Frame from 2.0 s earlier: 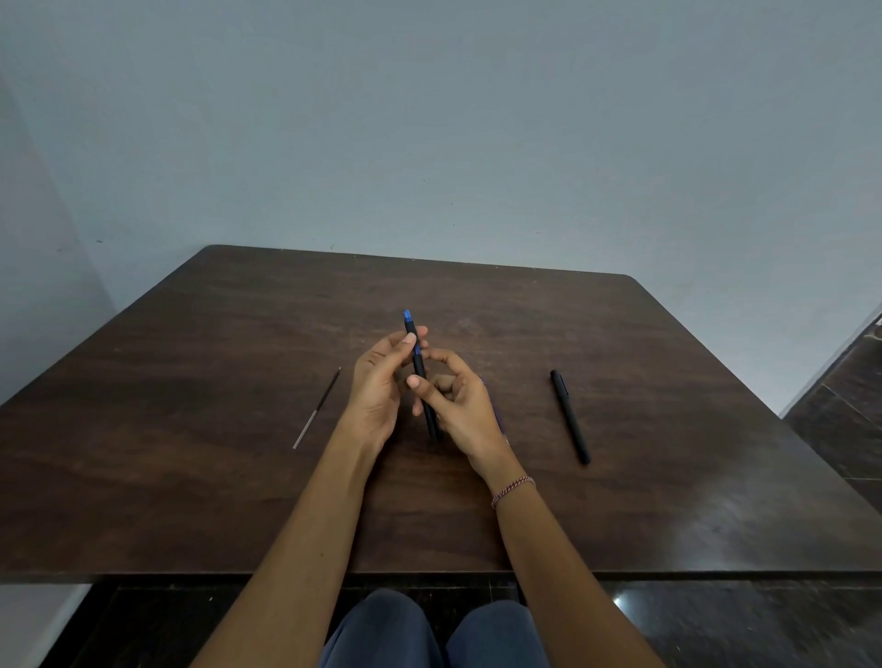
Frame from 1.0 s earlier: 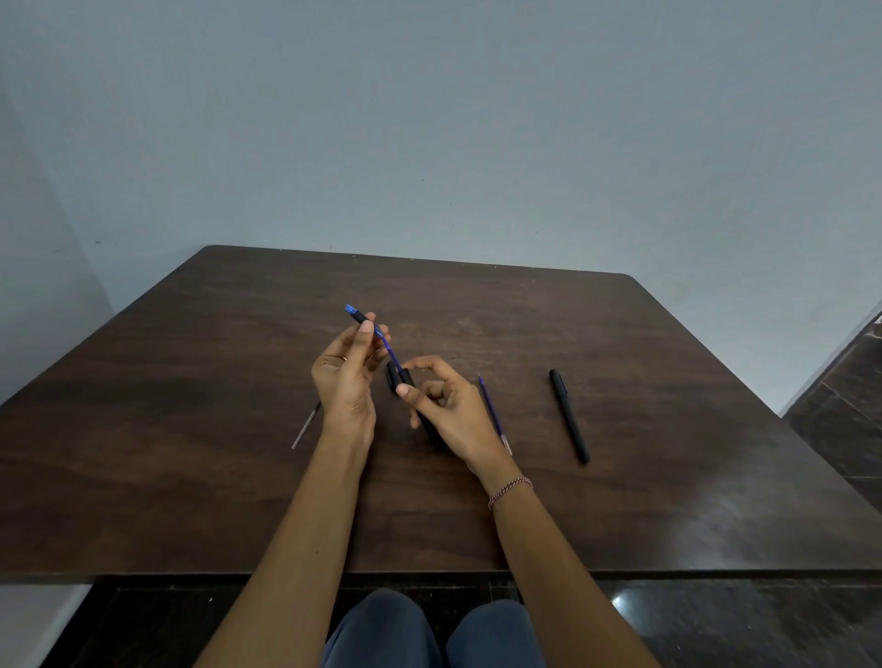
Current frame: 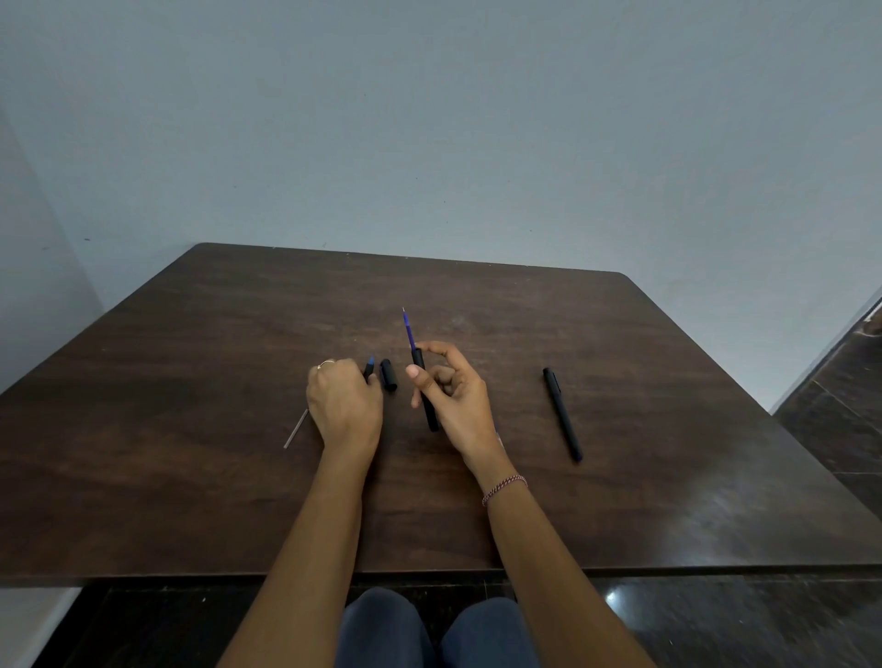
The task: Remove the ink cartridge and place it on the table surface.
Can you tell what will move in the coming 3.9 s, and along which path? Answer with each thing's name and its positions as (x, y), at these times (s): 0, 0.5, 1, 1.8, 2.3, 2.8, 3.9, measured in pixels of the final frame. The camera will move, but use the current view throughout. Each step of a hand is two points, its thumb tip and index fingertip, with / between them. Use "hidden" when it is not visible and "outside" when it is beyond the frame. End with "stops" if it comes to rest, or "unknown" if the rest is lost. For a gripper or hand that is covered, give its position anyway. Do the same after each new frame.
black pen barrel: (426, 390) (427, 387) (427, 387) (423, 392) (421, 395) (421, 402) (420, 409)
blue ink cartridge: (412, 344) (417, 343) (417, 343) (418, 346) (409, 348) (390, 346) (351, 335)
left hand: (369, 371)/(356, 379) (369, 370)/(355, 378) (383, 337)/(380, 329) (415, 343)/(416, 346) (402, 336)/(404, 342) (380, 328)/(382, 332) (336, 322)/(338, 321)
right hand: (408, 366)/(414, 347) (412, 364)/(418, 344) (411, 365)/(418, 345) (408, 372)/(420, 371) (403, 375)/(414, 372) (396, 382)/(408, 379) (390, 391)/(404, 383)

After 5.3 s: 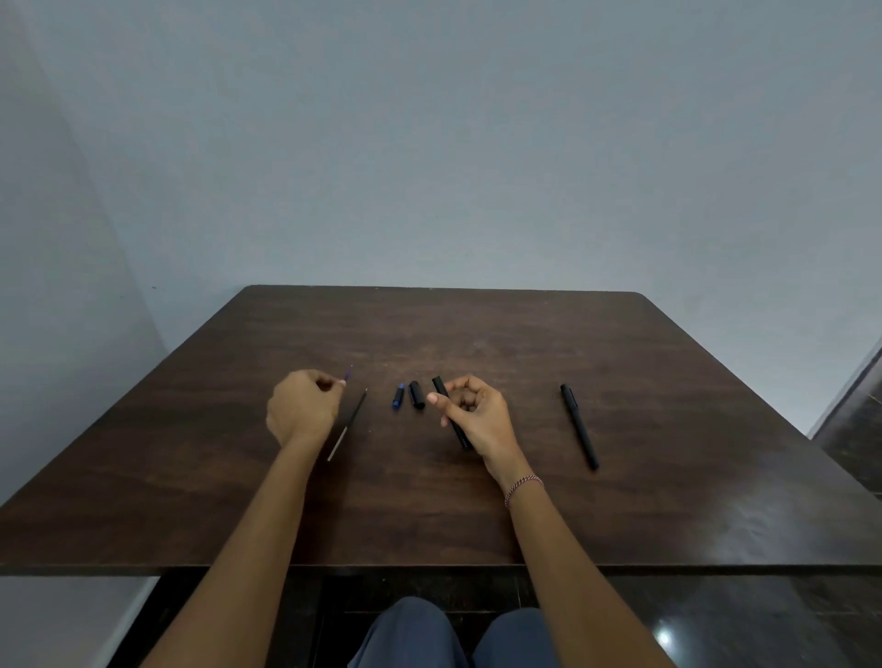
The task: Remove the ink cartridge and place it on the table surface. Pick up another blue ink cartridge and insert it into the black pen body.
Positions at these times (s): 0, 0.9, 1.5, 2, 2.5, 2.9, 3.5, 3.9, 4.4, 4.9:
black pen barrel: (452, 413) (451, 403) (455, 392) (445, 389) (441, 385) (445, 386) (446, 385) (447, 388) (448, 392) (451, 396)
blue ink cartridge: (345, 379) (338, 407) (333, 427) stops
blue ink cartridge: (509, 427) (509, 427) (509, 427) (509, 427) (509, 427) (496, 409) (500, 379) (519, 367) (537, 361) (531, 359)
left hand: (340, 379)/(332, 383) (362, 359)/(364, 362) (445, 402)/(449, 378) (448, 397)/(444, 373) (442, 392)/(435, 371) (445, 393)/(439, 373) (448, 395)/(445, 374) (447, 397)/(447, 376) (450, 400)/(452, 379) (455, 406)/(458, 386)
right hand: (428, 394)/(443, 394) (437, 384)/(446, 387) (450, 382)/(455, 374) (480, 371)/(473, 359) (492, 414)/(524, 413) (504, 404)/(513, 405) (496, 370)/(498, 372) (523, 360)/(524, 363) (548, 357)/(546, 362) (541, 352)/(538, 357)

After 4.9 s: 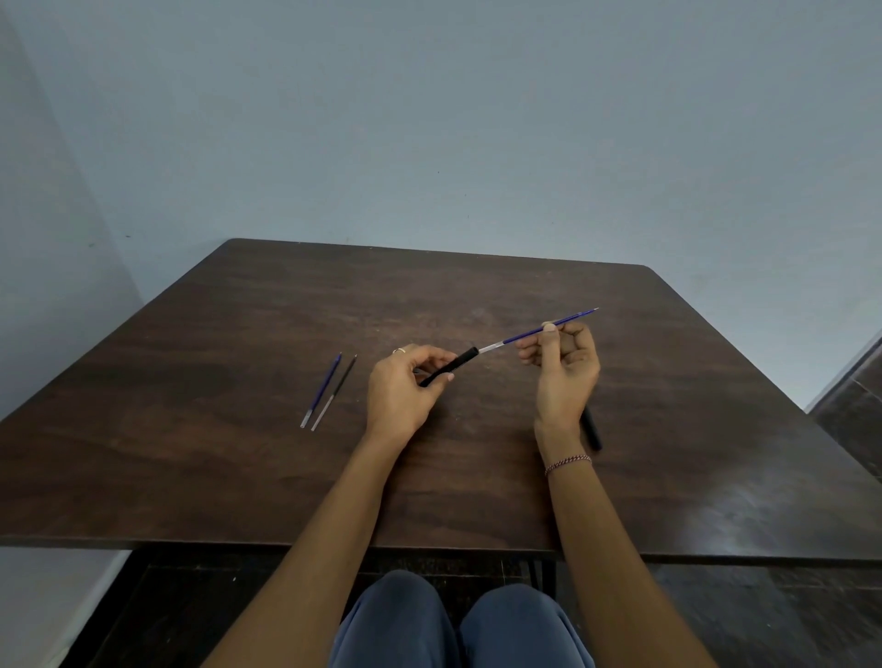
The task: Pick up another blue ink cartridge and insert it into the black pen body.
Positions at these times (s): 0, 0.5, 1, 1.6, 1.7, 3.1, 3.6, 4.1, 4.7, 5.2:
black pen barrel: (448, 368) (451, 371) (454, 371) (451, 370) (451, 370) (363, 334) (360, 333) (388, 334) (433, 355) (452, 371)
black and blue pen tip section: (389, 367) (389, 367) (389, 367) (389, 367) (389, 367) (389, 367) (424, 347) (458, 327) (491, 323) (523, 311)
blue ink cartridge: (537, 331) (514, 338) (485, 350) (481, 349) (481, 349) (368, 295) (360, 295) (385, 297) (446, 325) (471, 344)
left hand: (451, 378)/(456, 356) (455, 384)/(456, 362) (457, 384)/(454, 364) (454, 384)/(452, 363) (455, 384)/(453, 364) (372, 336)/(359, 322) (369, 336)/(355, 323) (397, 339)/(384, 326) (439, 368)/(432, 352) (454, 385)/(452, 366)
right hand: (549, 324)/(546, 329) (521, 332)/(518, 338) (488, 350)/(482, 347) (496, 340)/(496, 338) (495, 338)/(497, 339) (382, 342)/(412, 341) (389, 343)/(398, 352) (455, 328)/(454, 343) (488, 330)/(490, 327) (518, 314)/(539, 299)

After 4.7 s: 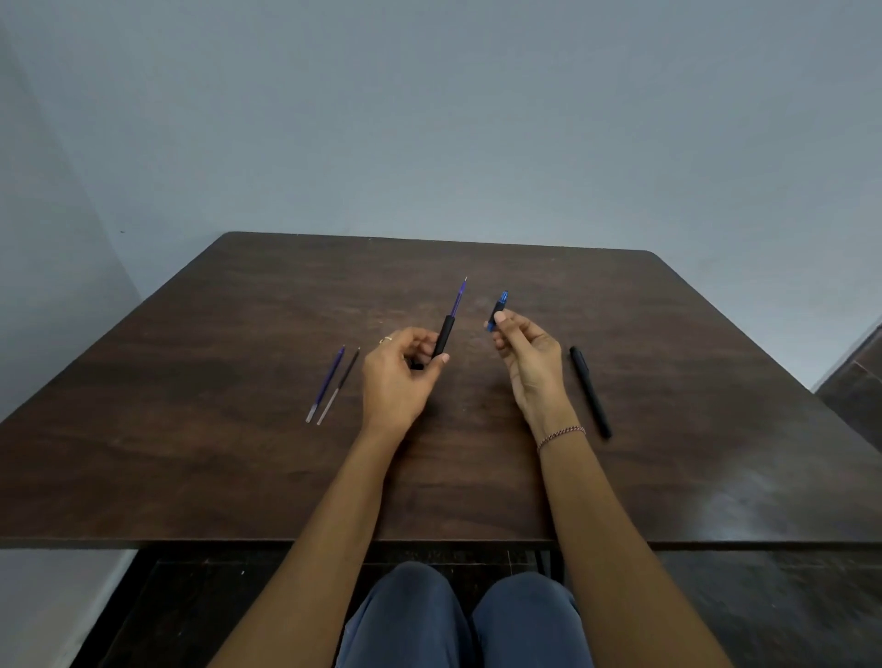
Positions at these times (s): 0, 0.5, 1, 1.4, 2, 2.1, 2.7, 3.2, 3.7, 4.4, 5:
black pen barrel: (440, 346) (459, 361) (461, 365) (463, 365) (460, 364) stops
black and blue pen tip section: (498, 311) (530, 298) (538, 299) (530, 298) (517, 301) (517, 301) (491, 311) stops
blue ink cartridge: (452, 314) (478, 333) (483, 338) (486, 339) (482, 337) (482, 337) hidden hidden hidden hidden hidden
left hand: (445, 358)/(439, 342) (461, 375)/(459, 356) (464, 379)/(463, 358) (464, 379)/(463, 357) (460, 377)/(460, 356) stops
right hand: (495, 319)/(496, 316) (525, 301)/(546, 286) (533, 301)/(558, 287) (523, 302)/(547, 285) (511, 305)/(533, 285) (510, 305)/(533, 285) (483, 318)/(501, 292) (480, 319)/(498, 296) (496, 316)/(509, 287) (498, 314)/(497, 293) (488, 321)/(485, 298)

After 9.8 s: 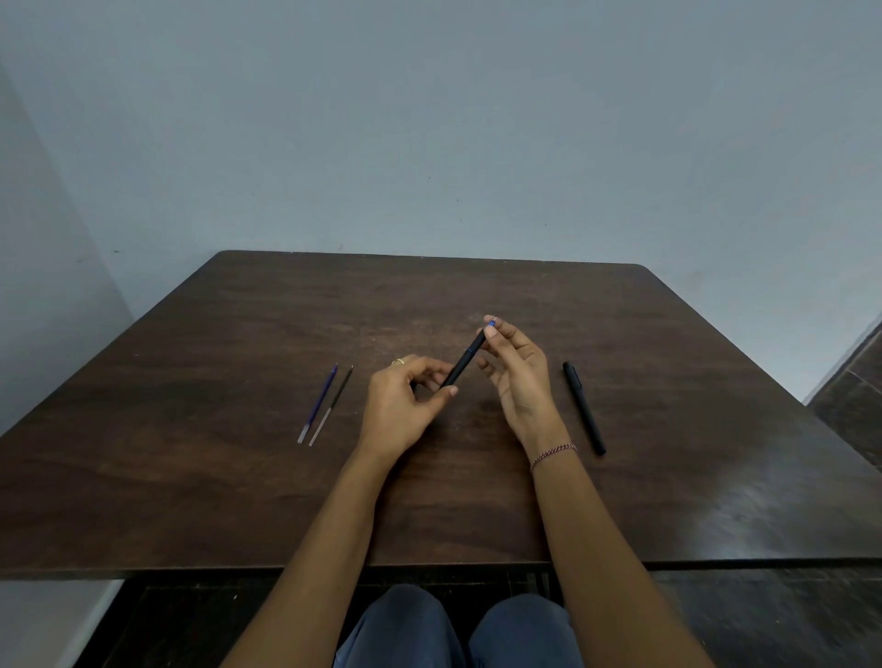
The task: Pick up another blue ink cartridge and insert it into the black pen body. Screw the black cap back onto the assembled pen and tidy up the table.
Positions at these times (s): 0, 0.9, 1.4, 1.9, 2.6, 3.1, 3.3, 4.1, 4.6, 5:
black pen barrel: (453, 375) (416, 358) (386, 347) (394, 346) (419, 354) (438, 370) (441, 373) (442, 376) (441, 375) (444, 366)
black and blue pen tip section: (482, 336) (434, 313) (392, 300) (401, 300) (434, 309) (467, 329) (478, 341) (482, 345) hidden hidden
black pen cap with blue clip: hidden hidden (406, 371) (414, 376) (461, 350) (501, 333) (520, 326) (520, 325) (484, 333) (471, 324)
left hand: (453, 390)/(453, 369) (419, 369)/(412, 352) (391, 357)/(382, 344) (399, 356)/(386, 341) (425, 366)/(416, 348) (439, 379)/(436, 360) (441, 383)/(443, 361) (441, 384)/(442, 361) (441, 384)/(442, 365) (443, 382)/(440, 369)
right hand: (483, 332)/(484, 319) (445, 350)/(451, 323) (406, 387)/(400, 364) (411, 386)/(407, 376) (462, 357)/(463, 333) (501, 331)/(515, 315) (520, 324)/(538, 317) (525, 323)/(537, 314) (484, 329)/(494, 315) (437, 363)/(482, 306)

